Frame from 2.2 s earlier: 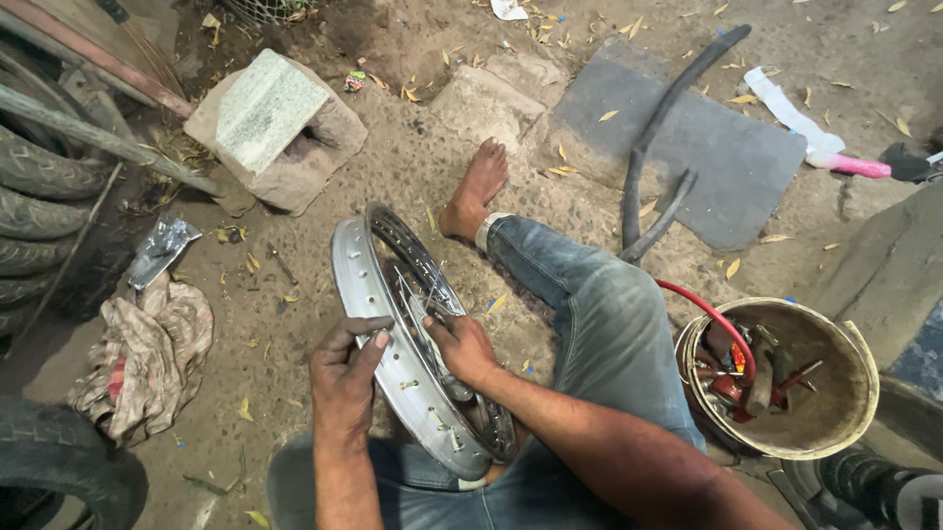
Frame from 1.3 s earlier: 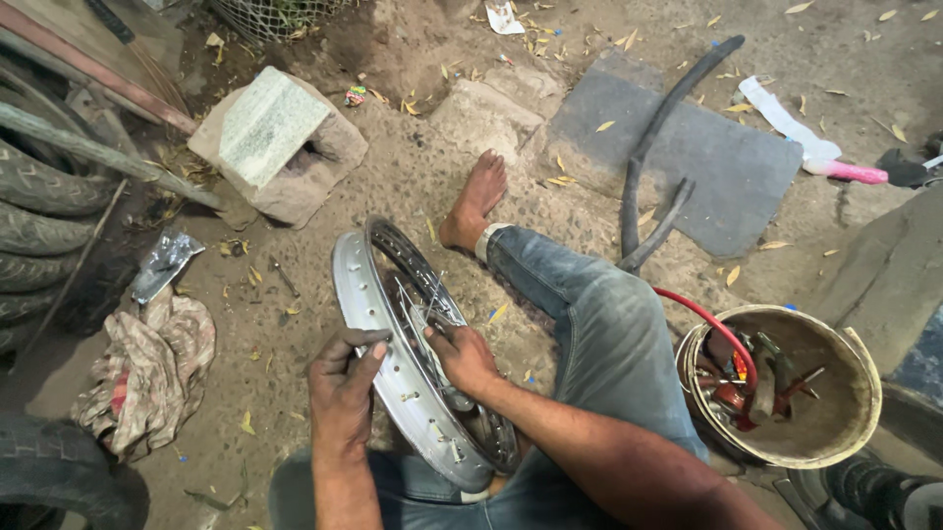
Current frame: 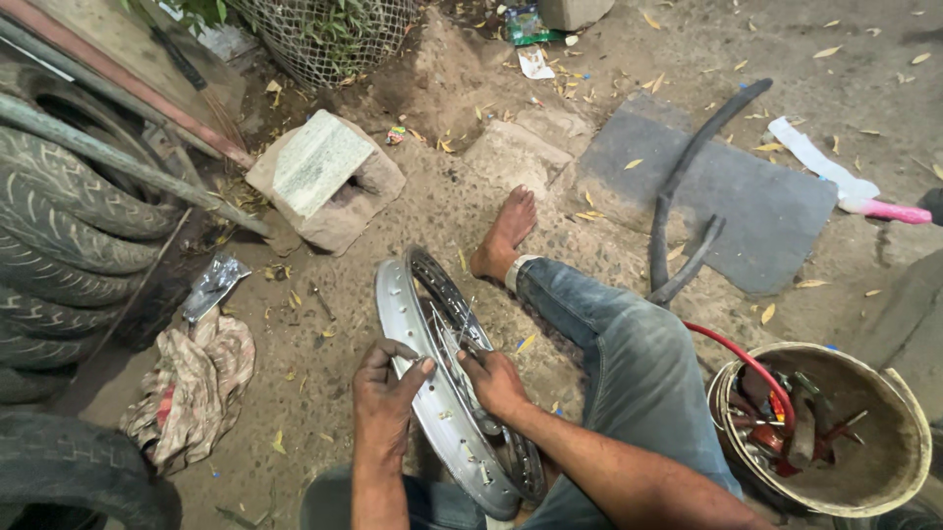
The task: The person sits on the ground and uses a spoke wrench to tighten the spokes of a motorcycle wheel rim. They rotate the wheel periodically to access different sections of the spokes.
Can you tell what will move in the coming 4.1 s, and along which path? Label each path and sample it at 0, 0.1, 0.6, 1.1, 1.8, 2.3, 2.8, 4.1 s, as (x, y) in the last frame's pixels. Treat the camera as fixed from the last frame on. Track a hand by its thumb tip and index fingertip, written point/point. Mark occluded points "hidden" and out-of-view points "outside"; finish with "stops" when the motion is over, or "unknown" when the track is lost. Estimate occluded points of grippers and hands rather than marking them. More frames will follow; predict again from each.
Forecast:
left hand: (426, 368)/(409, 359) (423, 369)/(417, 353) (425, 367)/(411, 362) (426, 368)/(417, 362) (365, 358)/(354, 360) (426, 395)/(421, 396) (428, 390)/(415, 388) (418, 364)/(425, 352)

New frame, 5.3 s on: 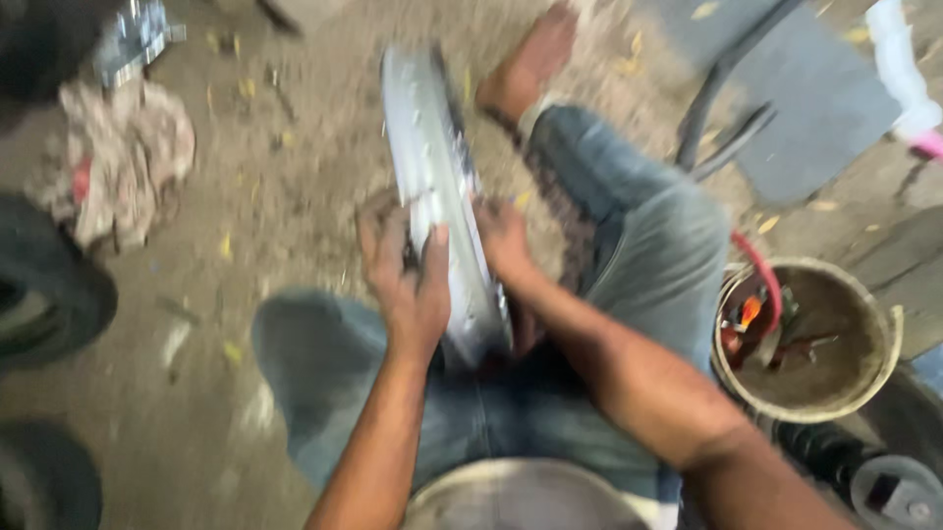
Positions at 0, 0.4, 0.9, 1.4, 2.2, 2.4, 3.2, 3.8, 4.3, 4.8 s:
silver spoked motorcycle wheel rim: (446, 209) (453, 225) stops
left hand: (438, 232)/(426, 211) (438, 237)/(434, 228) (435, 236)/(424, 228) (433, 236)/(425, 225) (436, 237)/(426, 225) (438, 238)/(428, 223) (433, 241)/(420, 224) (444, 239)/(434, 216) (437, 240)/(431, 222) (439, 237)/(427, 215)
right hand: (473, 201)/(477, 214) (466, 207)/(473, 233) (465, 209)/(471, 229) stops

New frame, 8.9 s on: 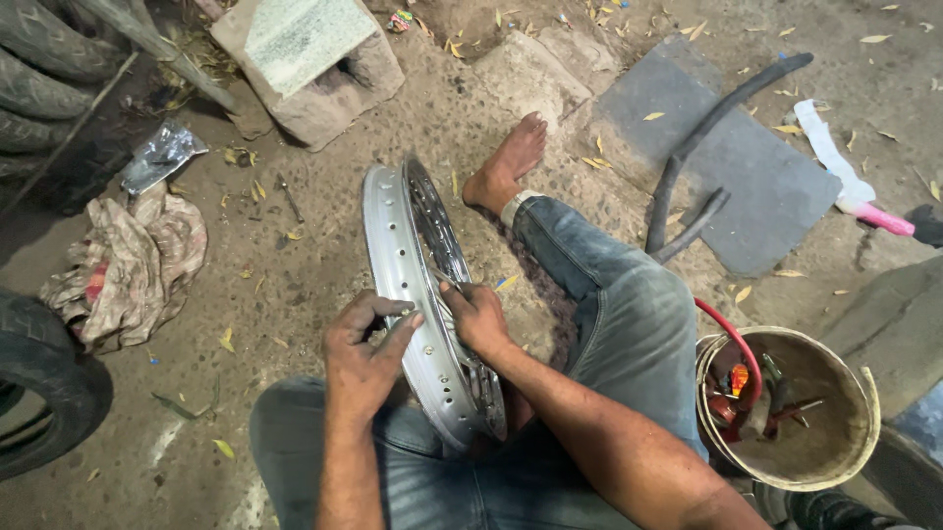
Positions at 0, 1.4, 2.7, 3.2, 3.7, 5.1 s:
silver spoked motorcycle wheel rim: (433, 305) (469, 289) (406, 299) (398, 303) (409, 307) (434, 324)
left hand: (412, 317)/(404, 308) (366, 327)/(365, 319) (361, 264)/(364, 267) (363, 297)/(367, 288) (367, 280)/(371, 267) (426, 327)/(426, 311)
right hand: (443, 284)/(452, 305) (484, 288)/(483, 284) (477, 252)/(468, 264) (474, 252)/(465, 266) (460, 267)/(461, 289) (446, 285)/(452, 304)

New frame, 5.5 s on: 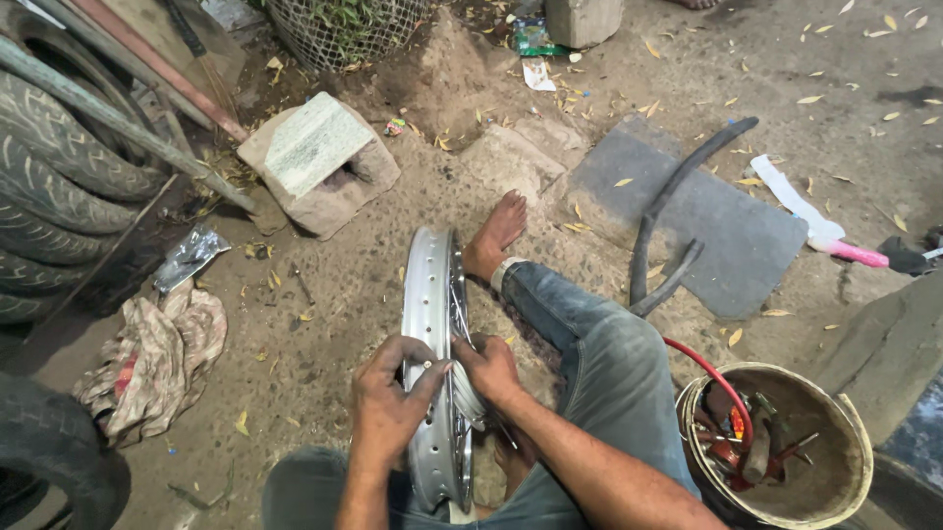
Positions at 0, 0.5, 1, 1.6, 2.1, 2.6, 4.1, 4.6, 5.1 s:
left hand: (439, 368)/(423, 354) (438, 365)/(431, 350) (442, 369)/(433, 342) (435, 376)/(429, 364) (425, 379)/(417, 353) (431, 377)/(418, 359) (424, 374)/(413, 359) (424, 370)/(410, 357) (405, 357)/(399, 350)

